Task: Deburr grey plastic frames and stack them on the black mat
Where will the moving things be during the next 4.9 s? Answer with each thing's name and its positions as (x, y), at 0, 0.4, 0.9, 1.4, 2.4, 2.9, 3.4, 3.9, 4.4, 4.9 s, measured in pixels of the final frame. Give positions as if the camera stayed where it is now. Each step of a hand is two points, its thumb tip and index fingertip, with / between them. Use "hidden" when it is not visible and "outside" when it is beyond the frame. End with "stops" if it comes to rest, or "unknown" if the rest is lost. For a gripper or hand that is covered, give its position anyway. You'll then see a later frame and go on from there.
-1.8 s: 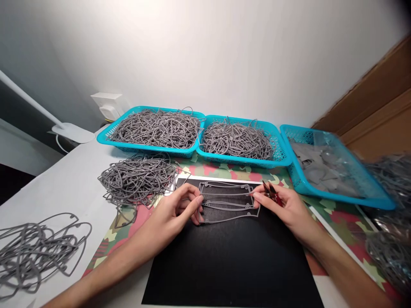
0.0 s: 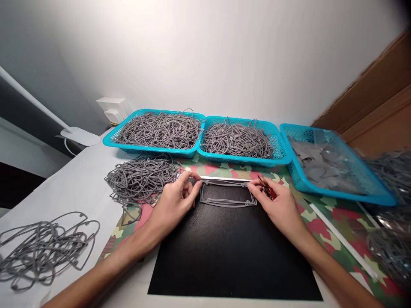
small red-handled snips: (267, 188) (273, 194) (271, 198) (270, 198) (268, 198) (275, 210) (277, 234) (264, 228) (279, 221) (277, 225)
grey plastic frame: hidden hidden hidden hidden (108, 183) (194, 233) (224, 227) (223, 249) (227, 230) (225, 255)
left hand: (202, 183)/(200, 184) (181, 180)/(179, 182) (151, 171)/(150, 172) (147, 167)/(145, 171) (121, 143)/(108, 144) (198, 203)/(200, 205) (193, 217)/(211, 217) (188, 235)/(188, 235) (189, 247)/(204, 247) (206, 241)/(206, 239)
right hand: (247, 183)/(249, 188) (256, 186)/(256, 189) (255, 189)/(255, 191) (255, 190)/(254, 192) (257, 190)/(254, 192) (250, 218)/(239, 203) (247, 246)/(238, 238) (247, 244)/(255, 243) (253, 220)/(253, 220) (259, 239)/(268, 240)

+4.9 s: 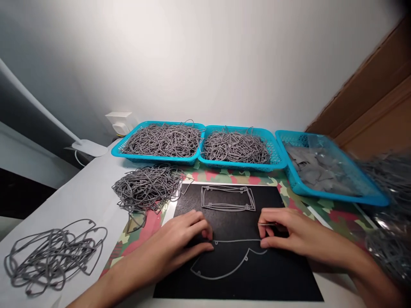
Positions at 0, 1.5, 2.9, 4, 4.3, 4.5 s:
small red-handled snips: (275, 227) (261, 228) (266, 193) (257, 206) (254, 207) (256, 209)
grey plastic frame: (226, 258) (219, 253) (227, 199) stops
left hand: (208, 244)/(208, 243) (194, 237)/(186, 243) (207, 187)/(204, 191) (154, 196)/(161, 201) (158, 195)/(163, 196) (155, 181)/(159, 181)
right hand: (258, 241)/(267, 242) (244, 227)/(254, 233) (251, 186)/(250, 187) (248, 203)/(249, 209) (243, 206)/(246, 211) (243, 206)/(247, 211)

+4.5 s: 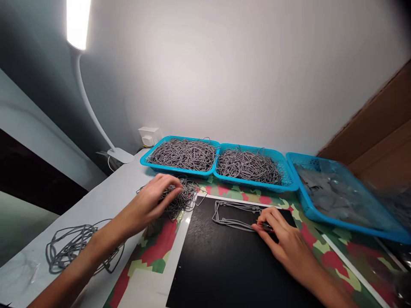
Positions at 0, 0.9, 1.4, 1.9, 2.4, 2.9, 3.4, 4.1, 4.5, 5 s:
small red-handled snips: (268, 228) (268, 263) (269, 261) (246, 274) (247, 263) (300, 274) (295, 261) outside (302, 299) (296, 257)
grey plastic frame: (177, 197) (215, 231) (222, 242) (215, 257) (215, 257) (248, 265) (250, 263) (250, 280) (249, 284) (246, 268)
left hand: (178, 189)/(180, 190) (252, 254)/(250, 254) (250, 238)/(244, 242) (210, 218)/(210, 220) (180, 210)/(179, 217) (186, 209)/(185, 200) (225, 245)/(224, 244) (208, 264)/(210, 268) (226, 249)/(220, 245) (226, 254)/(223, 244)
right hand: (256, 224)/(259, 229) (237, 273)/(243, 256) (239, 258)/(242, 249) (230, 274)/(229, 262) (256, 260)/(244, 267) (283, 275)/(279, 272) (275, 257)/(272, 262) (282, 303)/(274, 296) (279, 293)/(282, 294) (285, 257)/(270, 246)

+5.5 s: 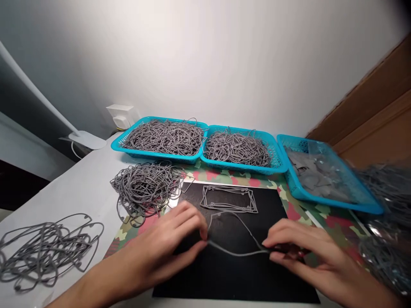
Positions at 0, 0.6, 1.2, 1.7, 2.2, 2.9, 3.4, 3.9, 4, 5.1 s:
small red-handled snips: (288, 251) (276, 249) (263, 194) (263, 206) (240, 255) (282, 254) (283, 242) (293, 233) (288, 232) (271, 199)
grey plastic frame: (234, 234) (233, 252) (229, 202) (228, 202) (228, 202) hidden hidden hidden hidden hidden
grey plastic frame: hidden hidden hidden (172, 216) (206, 257) (228, 246) (232, 248) (232, 245) (231, 246) (230, 207)
left hand: (199, 243)/(202, 247) (207, 228)/(206, 232) (207, 189)/(207, 194) (176, 211)/(175, 215) (209, 251)/(204, 254) (196, 233)/(197, 238) (204, 239)/(206, 235) (218, 232)/(219, 228) (222, 241)/(227, 229) (211, 195)/(203, 200)
right hand: (274, 256)/(268, 253) (263, 244)/(263, 250) (248, 190)/(250, 195) (251, 200)/(248, 199) (208, 268)/(210, 257) (264, 252)/(256, 256) (266, 246)/(258, 231) (269, 235)/(264, 233) (265, 233)/(261, 232) (254, 198)/(252, 200)

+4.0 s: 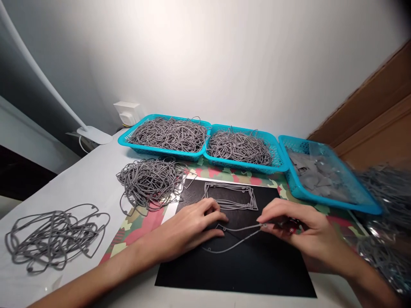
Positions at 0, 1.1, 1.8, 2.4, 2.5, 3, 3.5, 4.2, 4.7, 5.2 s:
small red-handled snips: (286, 225) (271, 196) (271, 216) (270, 206) (267, 195) (265, 189) (276, 196) (269, 203) (271, 203) (262, 236)
grey plastic frame: (231, 239) (231, 202) (230, 231) (230, 216) (230, 207) (229, 198) (228, 200) (228, 200) (228, 200) hidden
grey plastic frame: hidden hidden hidden hidden hidden hidden hidden (139, 178) (114, 125) (223, 242)
left hand: (222, 234)/(227, 223) (213, 189)/(205, 195) (212, 220)/(202, 227) (212, 203)/(203, 210) (214, 195)/(204, 201) (214, 184)/(204, 188) (178, 192)/(175, 190) (133, 145)/(135, 151) unknown
right hand: (265, 226)/(260, 225) (254, 193)/(253, 196) (254, 214)/(257, 223) (253, 200)/(257, 208) (253, 193)/(257, 202) (252, 186)/(255, 192) (263, 191)/(263, 194) (257, 196)/(256, 198) (257, 198)/(255, 199) (242, 268)/(230, 233)

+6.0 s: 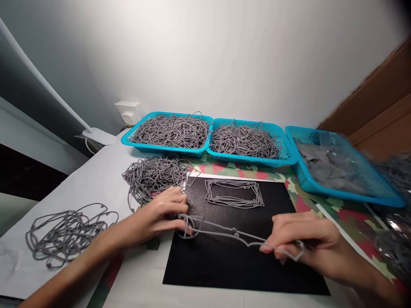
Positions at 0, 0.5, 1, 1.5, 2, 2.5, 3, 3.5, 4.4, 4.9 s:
small red-handled snips: (302, 248) (300, 256) (311, 282) outside (299, 287) (300, 227) (267, 182) (264, 187) (253, 192) (262, 190)
grey plastic frame: (241, 236) (246, 239) (254, 259) (257, 263) (248, 253) (245, 220) (231, 190) (230, 192) hidden hidden
left hand: (192, 227)/(177, 230) (181, 186)/(161, 204) (179, 182)/(177, 175) (249, 230)/(247, 231) (227, 215)/(234, 215) (218, 192)/(217, 200) (213, 174)/(207, 180) (189, 186)/(183, 192) (228, 197)/(225, 193) (226, 197)/(225, 194)
right hand: (273, 250)/(263, 254) (282, 262)/(269, 270) unknown

